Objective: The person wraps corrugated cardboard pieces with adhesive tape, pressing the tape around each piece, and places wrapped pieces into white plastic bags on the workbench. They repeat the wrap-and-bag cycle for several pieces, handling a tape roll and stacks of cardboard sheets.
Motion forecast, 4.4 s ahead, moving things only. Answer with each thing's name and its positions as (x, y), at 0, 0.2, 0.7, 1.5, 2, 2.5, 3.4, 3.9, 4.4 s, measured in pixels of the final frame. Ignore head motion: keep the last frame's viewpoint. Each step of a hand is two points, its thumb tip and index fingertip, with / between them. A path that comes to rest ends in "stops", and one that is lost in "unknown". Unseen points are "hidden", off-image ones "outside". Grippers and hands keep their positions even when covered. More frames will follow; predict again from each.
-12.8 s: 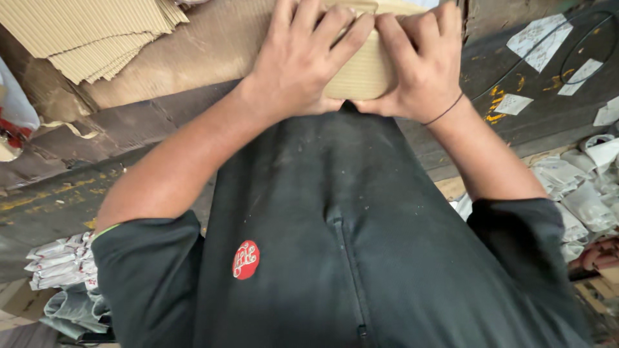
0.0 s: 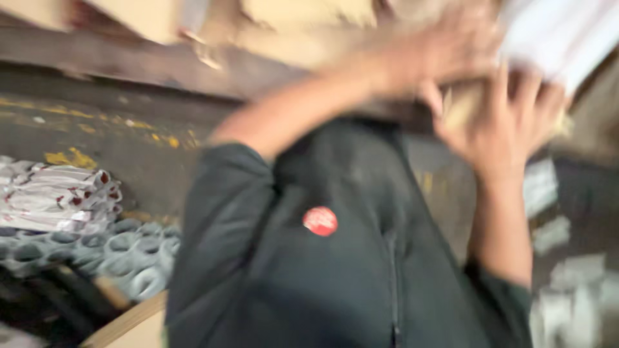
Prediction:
folded corrugated cardboard piece: (469, 104) (447, 158) (503, 266) (496, 244) (513, 250) (522, 250) (522, 231) (508, 286) (518, 243)
left hand: (453, 112)/(510, 45) (457, 114)/(482, 49) (500, 79)/(518, 26) (528, 65)/(566, 18) (522, 61)/(549, 24) (519, 59)/(545, 23) (520, 60)/(546, 24) (517, 56)/(539, 24) (513, 58)/(536, 25)
right hand: (444, 110)/(498, 76) (436, 114)/(492, 70) (465, 114)/(504, 72) (481, 114)/(543, 42) (493, 130)/(588, 85) (509, 134)/(577, 88) (588, 98)/(597, 66) (555, 189)/(577, 154) (587, 140)/(591, 90)

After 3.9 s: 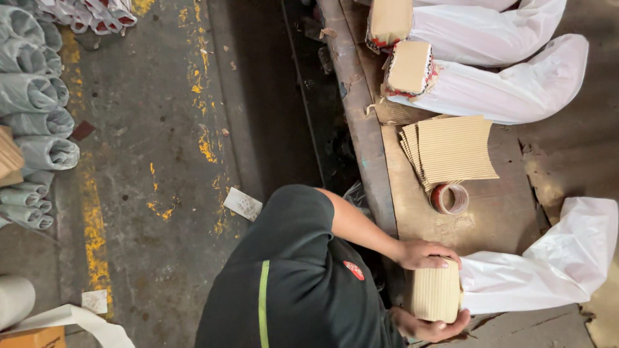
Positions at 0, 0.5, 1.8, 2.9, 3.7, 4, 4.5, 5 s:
red and black tape roll: (450, 199) (450, 199) (452, 202) (499, 321) outside outside (488, 336) (486, 299)
left hand: (447, 267)/(459, 268) (445, 266)/(458, 267) (438, 225)/(455, 208) (470, 333)/(497, 296) outside/(499, 316) (470, 329)/(484, 311) (471, 300)/(472, 292) (468, 267)/(470, 262)
right hand: (435, 323)/(453, 317) (451, 327)/(461, 311) (444, 339)/outside (492, 323)/outside (511, 343)/outside outside (493, 347)/outside (482, 320)/(499, 322)

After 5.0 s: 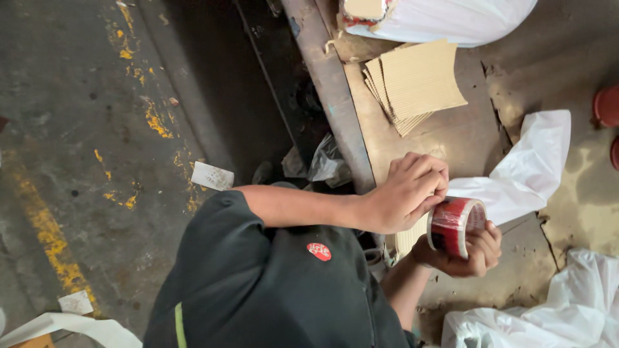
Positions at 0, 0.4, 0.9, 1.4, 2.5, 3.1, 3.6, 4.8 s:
red and black tape roll: (456, 226) (449, 216) (438, 211) (436, 205) (412, 169) (411, 166) (421, 178) (430, 191)
left hand: (437, 200)/(439, 195) (429, 190)/(430, 186) (423, 181)/(423, 182) (416, 174)/(421, 177) (394, 143)/(399, 149) (389, 143)/(396, 146) (396, 161)/(404, 157) (414, 187)/(423, 159)
right hand: (453, 246)/(468, 244) (442, 217)/(458, 230) (449, 212)/(444, 223) (427, 201)/(440, 210) (382, 165)/(409, 179) (382, 165)/(406, 175) (427, 173)/(422, 184) (409, 181)/(446, 195)

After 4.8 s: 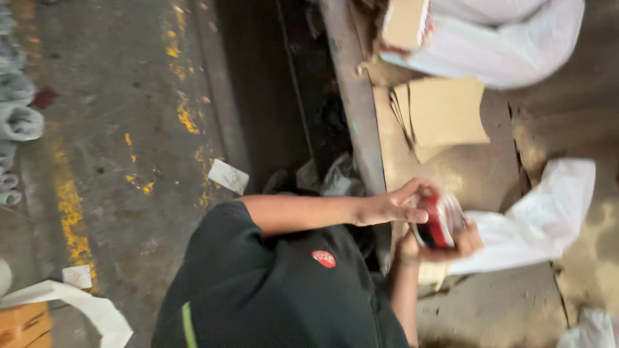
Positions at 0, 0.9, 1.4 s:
red and black tape roll: (438, 220) (447, 201) (443, 209)
left hand: (424, 214)/(435, 189) (426, 220)/(477, 208) (414, 219)/(469, 214)
right hand: (419, 208)/(454, 227) (450, 241)/(459, 242) (465, 243)/(467, 247)

